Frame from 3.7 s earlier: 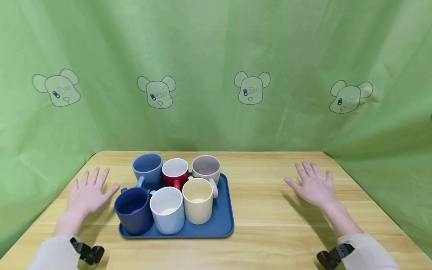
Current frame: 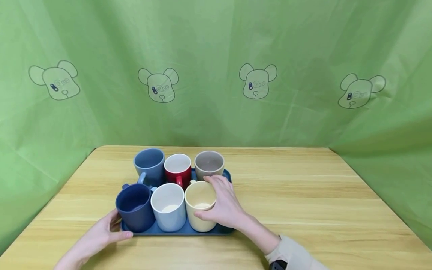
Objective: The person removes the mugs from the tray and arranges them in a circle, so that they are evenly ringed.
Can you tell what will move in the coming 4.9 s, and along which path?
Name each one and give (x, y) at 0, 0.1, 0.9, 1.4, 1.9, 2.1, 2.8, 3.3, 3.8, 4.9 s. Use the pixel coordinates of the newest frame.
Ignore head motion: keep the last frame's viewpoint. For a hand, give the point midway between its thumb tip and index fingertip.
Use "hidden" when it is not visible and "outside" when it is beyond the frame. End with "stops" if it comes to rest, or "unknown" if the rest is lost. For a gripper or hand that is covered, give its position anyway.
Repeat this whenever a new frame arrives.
cream mug: (201, 205) (201, 205) (269, 188) (286, 175) (283, 173) (284, 171) (287, 169) (287, 164) stops
right hand: (211, 193) (211, 193) (277, 177) (295, 165) (293, 163) (295, 162) (303, 162) (284, 158) (215, 191) (176, 196)

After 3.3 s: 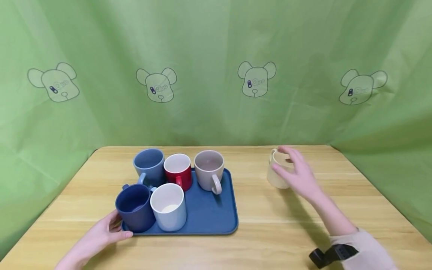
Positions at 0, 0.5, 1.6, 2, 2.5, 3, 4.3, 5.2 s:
light blue mug with white inside: (169, 207) (169, 207) (168, 208) (183, 212) (231, 213) (258, 190) (263, 180) (261, 177)
right hand: (284, 157) (214, 191) (176, 196) (191, 200) (240, 201) (266, 179) (279, 173) (280, 169)

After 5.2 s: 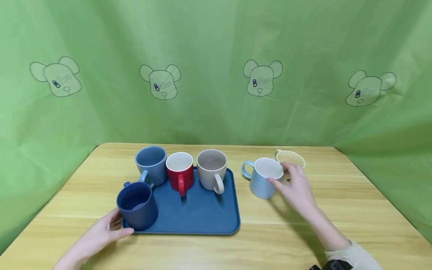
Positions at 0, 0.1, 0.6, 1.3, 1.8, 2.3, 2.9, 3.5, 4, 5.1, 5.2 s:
navy mug: (138, 205) (138, 205) (138, 205) (138, 205) (137, 207) (139, 207) (157, 208) (189, 211) (244, 202) (340, 211) (344, 210)
right hand: (284, 171) (284, 167) (233, 176) (154, 190) (144, 195) (146, 196) (165, 197) (199, 202) (255, 194) (351, 198) (356, 197)

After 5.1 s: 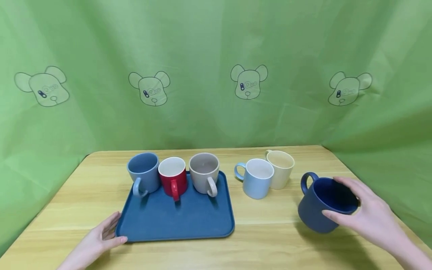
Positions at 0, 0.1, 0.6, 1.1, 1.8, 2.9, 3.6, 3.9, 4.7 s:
navy mug: (327, 205) (331, 204) (322, 192) (312, 186) (305, 184) stops
right hand: (337, 192) (341, 191) (335, 178) (324, 174) (319, 170) (297, 157) (249, 164) (237, 165) (218, 186)

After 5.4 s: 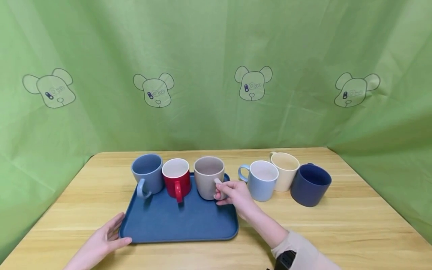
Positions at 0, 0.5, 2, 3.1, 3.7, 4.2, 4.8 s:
grey mug: (209, 178) (217, 183) (282, 206) (278, 204) stops
right hand: (226, 187) (236, 196) (300, 225) (291, 225) (289, 223) (283, 223) (297, 210)

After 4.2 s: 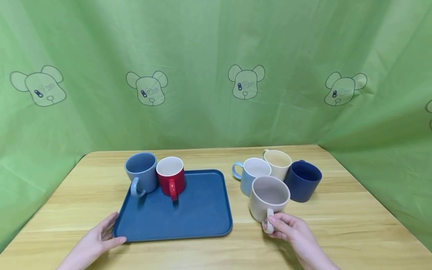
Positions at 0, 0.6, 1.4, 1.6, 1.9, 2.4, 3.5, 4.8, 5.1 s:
red mug with white inside: (171, 176) (171, 176) (171, 176) (171, 176) (171, 177) (171, 176) (184, 170) (257, 160) (278, 161)
right hand: (276, 217) (289, 205) (200, 186) (188, 179) (185, 178) (179, 187) (197, 183) (278, 182) (299, 183)

